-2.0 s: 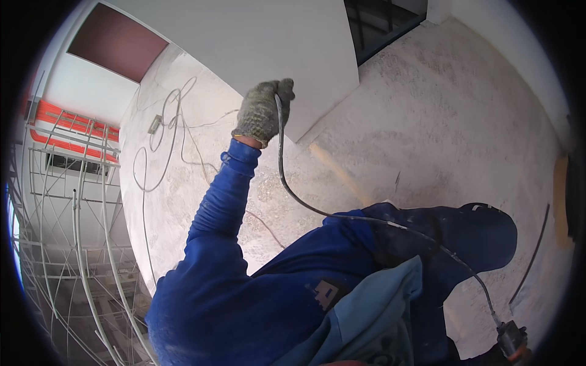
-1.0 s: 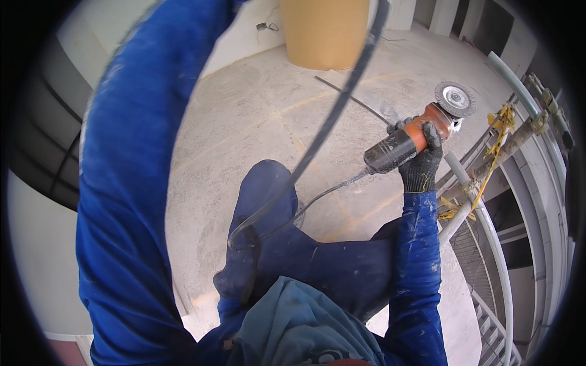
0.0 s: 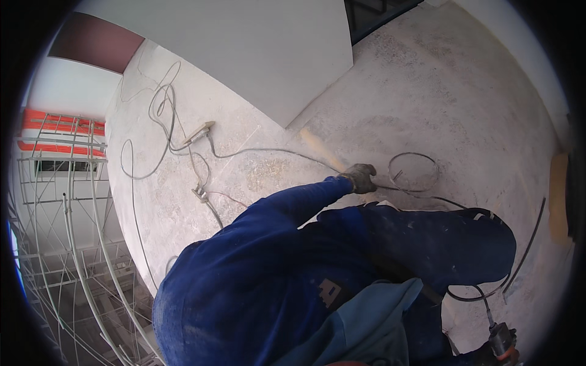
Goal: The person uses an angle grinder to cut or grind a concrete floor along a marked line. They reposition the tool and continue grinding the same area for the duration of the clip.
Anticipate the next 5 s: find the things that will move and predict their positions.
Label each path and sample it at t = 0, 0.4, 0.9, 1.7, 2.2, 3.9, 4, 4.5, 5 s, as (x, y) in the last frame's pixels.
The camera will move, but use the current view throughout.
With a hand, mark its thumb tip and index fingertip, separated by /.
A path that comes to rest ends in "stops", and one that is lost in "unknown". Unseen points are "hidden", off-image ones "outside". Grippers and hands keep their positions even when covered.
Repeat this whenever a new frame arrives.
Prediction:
orange and black angle grinder: (505, 350) (493, 356) outside (490, 362) (493, 358) outside outside outside outside
black power cord: (389, 188) (372, 187) (357, 187) (342, 200) (333, 156) (460, 296) stops
extension socket board: (199, 134) (200, 132) (200, 132) (200, 132) (201, 127) (240, 129) hidden hidden hidden
left hand: (374, 190)/(372, 172) (347, 189)/(343, 174) (303, 166)/(300, 158) (271, 187)/(270, 180) (175, 123)/(176, 122) (241, 121)/(241, 130) (263, 134)/(260, 143) (451, 170)/(442, 172) outside
right hand: (504, 330)/(508, 318) (498, 349)/(503, 338) outside/(492, 364) outside/(501, 357) outside/(500, 358) outside outside outside outside

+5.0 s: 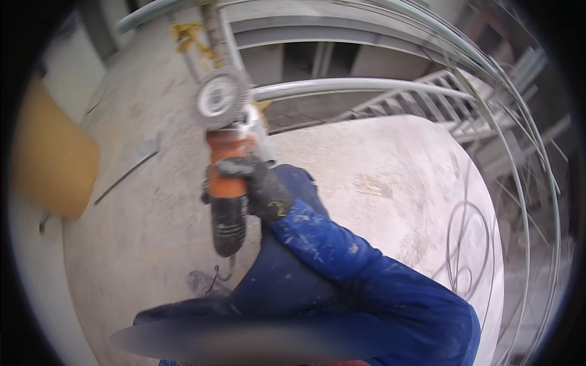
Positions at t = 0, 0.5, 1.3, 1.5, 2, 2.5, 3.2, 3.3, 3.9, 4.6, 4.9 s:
orange and black angle grinder: (228, 174) (245, 155) (255, 176) (265, 177) (270, 178) (205, 180) (245, 214) (246, 221) (257, 225) (256, 238) (255, 235)
left hand: (285, 339)/(300, 322) (267, 299)/(281, 283) (133, 220)/(147, 201) (231, 249)/(232, 230) (289, 265)/(274, 239) (235, 197)/(218, 187) (272, 230)/(265, 233) (273, 234)/(265, 237) (279, 232)/(276, 235) (284, 255)/(278, 257) (283, 255)/(277, 253)
right hand: (223, 163)/(214, 164) (240, 159)/(231, 151) (246, 150)/(236, 148) (250, 149)/(246, 142) (260, 163)/(260, 153) (180, 158)/(175, 141) (231, 203)/(233, 202) (233, 212)/(236, 211) (243, 213)/(250, 213) (247, 247)/(258, 243) (249, 246)/(256, 242)

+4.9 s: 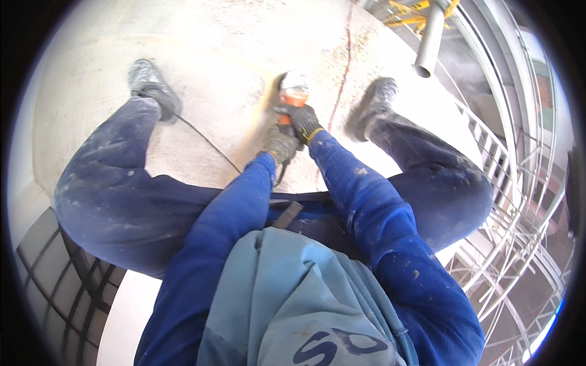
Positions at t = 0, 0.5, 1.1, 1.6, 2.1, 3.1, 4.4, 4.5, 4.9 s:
orange and black angle grinder: (291, 102) (287, 103) (279, 104) (288, 104) (290, 103) (282, 103) (281, 100) (287, 99) (292, 100)
left hand: (301, 145)/(294, 137) (300, 144)/(294, 146) (290, 139)/(286, 144) (299, 145)/(291, 143) (303, 142)/(298, 142) (290, 138)/(287, 142) (286, 139)/(284, 143) (294, 140)/(291, 144) (305, 138)/(302, 141)
right hand: (277, 108)/(285, 109) (271, 111)/(278, 110) (265, 112)/(273, 111) (272, 110)/(281, 109) (273, 108)/(285, 108) (268, 112)/(265, 109) (263, 109)/(270, 110) (271, 105)/(276, 109) (276, 107)/(288, 107)

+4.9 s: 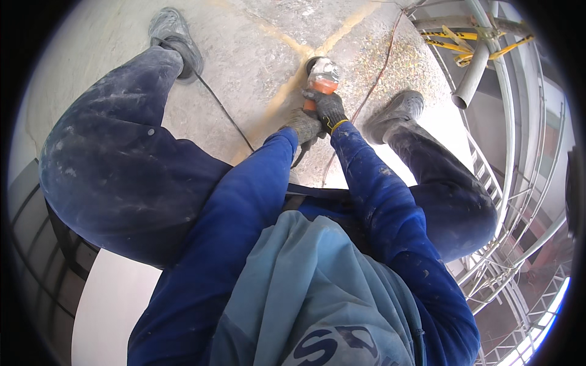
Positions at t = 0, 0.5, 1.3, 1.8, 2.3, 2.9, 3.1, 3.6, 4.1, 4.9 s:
left hand: (324, 130)/(320, 132) (328, 122)/(324, 125) (329, 134)/(325, 134) (330, 133)/(327, 135) stops
right hand: (303, 91)/(313, 94) (302, 85)/(313, 89) (303, 97)/(315, 97) (301, 97)/(314, 96) (305, 101)/(318, 102) stops

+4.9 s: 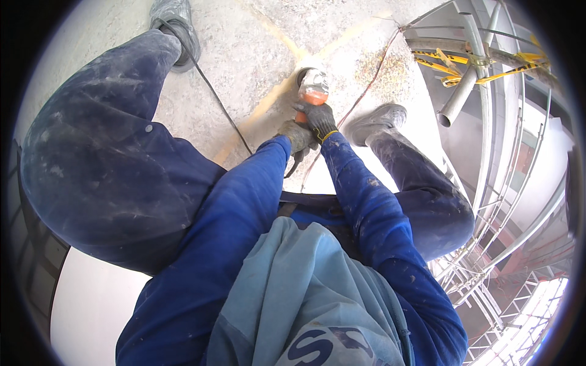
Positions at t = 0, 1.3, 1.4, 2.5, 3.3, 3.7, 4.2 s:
orange and black angle grinder: (311, 97) (305, 91) (306, 89) (314, 85) (317, 87) (311, 88) (312, 92)
left hand: (318, 141)/(314, 143) (319, 135)/(314, 136) (318, 133)/(314, 133) (320, 126)/(317, 130) (322, 129)/(318, 131) (320, 133)/(317, 133) (322, 137)/(318, 137)
right hand: (294, 104)/(305, 105) (289, 99)/(303, 99) (289, 96)/(303, 96) (296, 89)/(308, 92) (298, 93)/(309, 95) (293, 96)/(305, 97) (293, 99)/(308, 101)

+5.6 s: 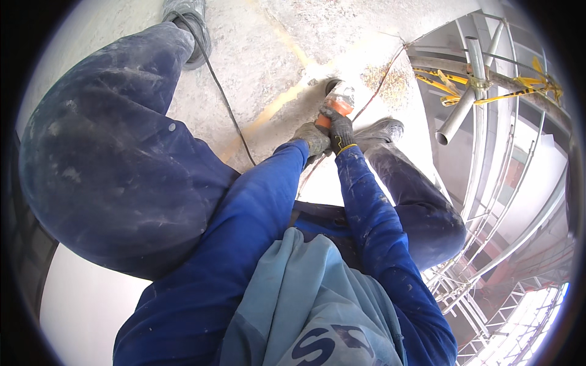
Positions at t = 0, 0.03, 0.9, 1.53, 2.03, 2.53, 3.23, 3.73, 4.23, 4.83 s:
orange and black angle grinder: (334, 108) (335, 108) (327, 112) (322, 101) (322, 98) (324, 91) stops
left hand: (328, 149)/(322, 143) (329, 150)/(322, 143) (316, 155)/(310, 146) (320, 142)/(316, 142) (320, 142)/(318, 142) (325, 132)/(320, 135) (323, 139)/(320, 139) (322, 136)/(319, 138) (323, 131)/(320, 134) (325, 138)/(322, 139)
right hand: (322, 107)/(324, 109) (323, 108)/(325, 110) (315, 110)/(316, 111) (310, 100)/(314, 102) (308, 98)/(313, 102) (310, 89)/(314, 94) (308, 94)/(311, 97) stops

